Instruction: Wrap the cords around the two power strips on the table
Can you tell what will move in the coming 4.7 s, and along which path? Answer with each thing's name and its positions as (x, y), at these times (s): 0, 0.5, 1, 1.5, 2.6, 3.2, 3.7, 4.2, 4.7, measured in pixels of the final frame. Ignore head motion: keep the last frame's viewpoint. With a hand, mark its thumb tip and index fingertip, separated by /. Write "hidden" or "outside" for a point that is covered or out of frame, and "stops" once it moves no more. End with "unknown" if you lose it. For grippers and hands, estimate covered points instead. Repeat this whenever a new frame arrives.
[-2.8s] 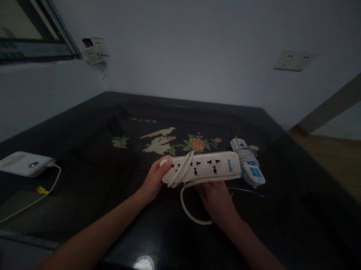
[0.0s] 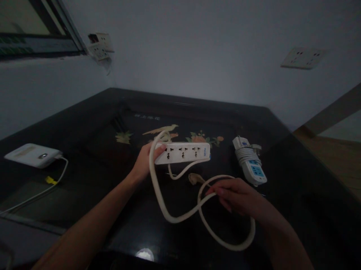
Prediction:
white power strip with cream cord: (182, 153) (182, 157) (178, 134) (176, 133) (194, 141) (114, 118) (116, 122) (153, 138) (175, 187)
left hand: (166, 146)/(165, 152) (160, 142)/(163, 148) (153, 135)/(158, 135) (155, 139)/(158, 137) (168, 179)/(183, 158) (107, 150)/(120, 128) (109, 141)/(117, 129) (138, 152)/(148, 137) (156, 179)/(171, 172)
right hand: (213, 188)/(206, 196) (236, 163)/(230, 168) (209, 177)/(205, 168) (225, 168)/(217, 163) (206, 171)/(209, 163) (281, 189)/(261, 168) unknown

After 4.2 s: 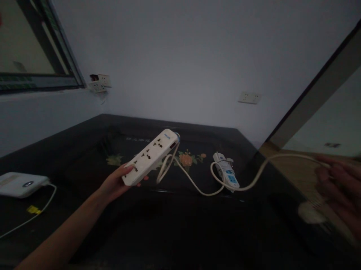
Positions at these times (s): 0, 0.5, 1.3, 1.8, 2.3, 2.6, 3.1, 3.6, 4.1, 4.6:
white power strip with cream cord: (151, 156) (168, 189) (155, 190) (150, 197) (152, 196) (154, 194) (157, 196) (179, 182) (163, 195) (163, 196)
left hand: (137, 169)/(143, 157) (152, 189)/(164, 184) (142, 189)/(151, 187) (139, 194)/(144, 195) (140, 195)/(147, 187) (146, 193)/(150, 184) (146, 196)/(149, 183) (147, 182)/(148, 181) (161, 194)/(164, 186) (160, 195)/(162, 196)
right hand: (322, 164)/(314, 160) (244, 136)/(235, 131) (229, 211)/(215, 208) (231, 204)/(222, 192) (206, 189)/(202, 187) (196, 184)/(192, 180) (180, 198)/(175, 177) (197, 190)/(196, 172) (185, 193)/(177, 174) (192, 189)/(185, 172)

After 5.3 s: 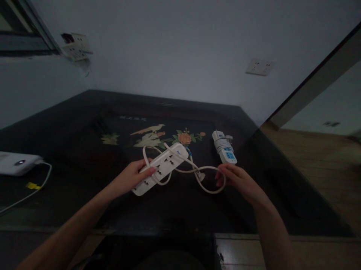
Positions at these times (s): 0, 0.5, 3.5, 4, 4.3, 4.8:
white power strip with cream cord: (161, 169) (167, 171) (151, 138) (184, 172) (184, 164) (172, 137)
left hand: (157, 169)/(159, 169) (164, 172)/(163, 173) (149, 148)/(148, 137) (170, 169)/(184, 162) (167, 170)/(178, 160) (164, 159)/(156, 135)
right hand: (219, 169)/(215, 171) (195, 187)/(194, 177) unknown

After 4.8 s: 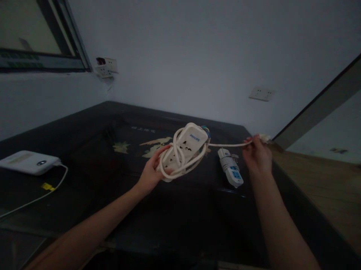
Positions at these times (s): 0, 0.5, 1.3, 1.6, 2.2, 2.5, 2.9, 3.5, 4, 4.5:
white power strip with cream cord: (183, 151) (178, 155) (183, 164) (186, 167) (187, 169) (185, 166) (175, 155) (179, 155) (186, 163) (186, 163)
left hand: (175, 172)/(169, 148) (176, 166)/(173, 158) (179, 174)/(177, 163) (182, 177)/(179, 164) (183, 178)/(180, 165) (182, 174)/(178, 166) (173, 165)/(169, 159) (173, 167)/(172, 156) (178, 174)/(177, 161) (179, 176)/(178, 163)
right hand: (253, 132)/(257, 136) (215, 163)/(215, 165) (206, 170)/(200, 163) (197, 176)/(202, 158) (205, 173)/(204, 172) (196, 182)/(188, 178) (195, 198)/(195, 194) (258, 156)/(249, 158) (213, 166)/(212, 167) (203, 176)/(197, 168)

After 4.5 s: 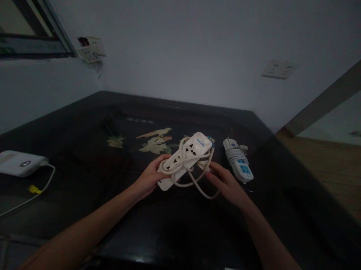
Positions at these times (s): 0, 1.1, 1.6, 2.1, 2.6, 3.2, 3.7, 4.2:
white power strip with cream cord: (184, 160) (185, 164) (187, 165) (182, 160) (190, 168) (184, 167) (183, 169) (183, 163)
left hand: (177, 176)/(175, 160) (180, 177)/(177, 166) (182, 180)/(179, 167) (178, 173)/(174, 162) (181, 181)/(179, 167) (180, 177)/(178, 165) (181, 178)/(178, 165) (179, 174)/(175, 162)
right hand: (205, 175)/(198, 165) (203, 171)/(208, 155) (207, 167)/(210, 159) (232, 173)/(252, 168) (241, 153)/(243, 150) (210, 158)/(212, 145) (198, 164)/(198, 147) (202, 166)/(207, 149)

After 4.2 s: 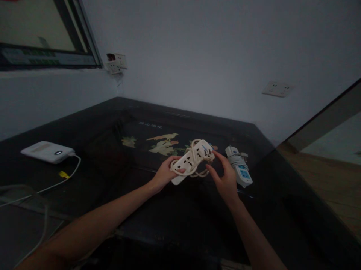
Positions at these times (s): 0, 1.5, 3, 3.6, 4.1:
white power strip with cream cord: (192, 161) (170, 140) (150, 142) stops
left hand: (187, 171)/(183, 161) (166, 149)/(163, 143) (145, 148)/(141, 135) (175, 153)/(179, 153) (187, 175)/(192, 178)
right hand: (208, 166)/(213, 151) (212, 166)/(208, 161) (215, 165)/(212, 162) (254, 160)/(261, 155) (233, 169)/(249, 160)

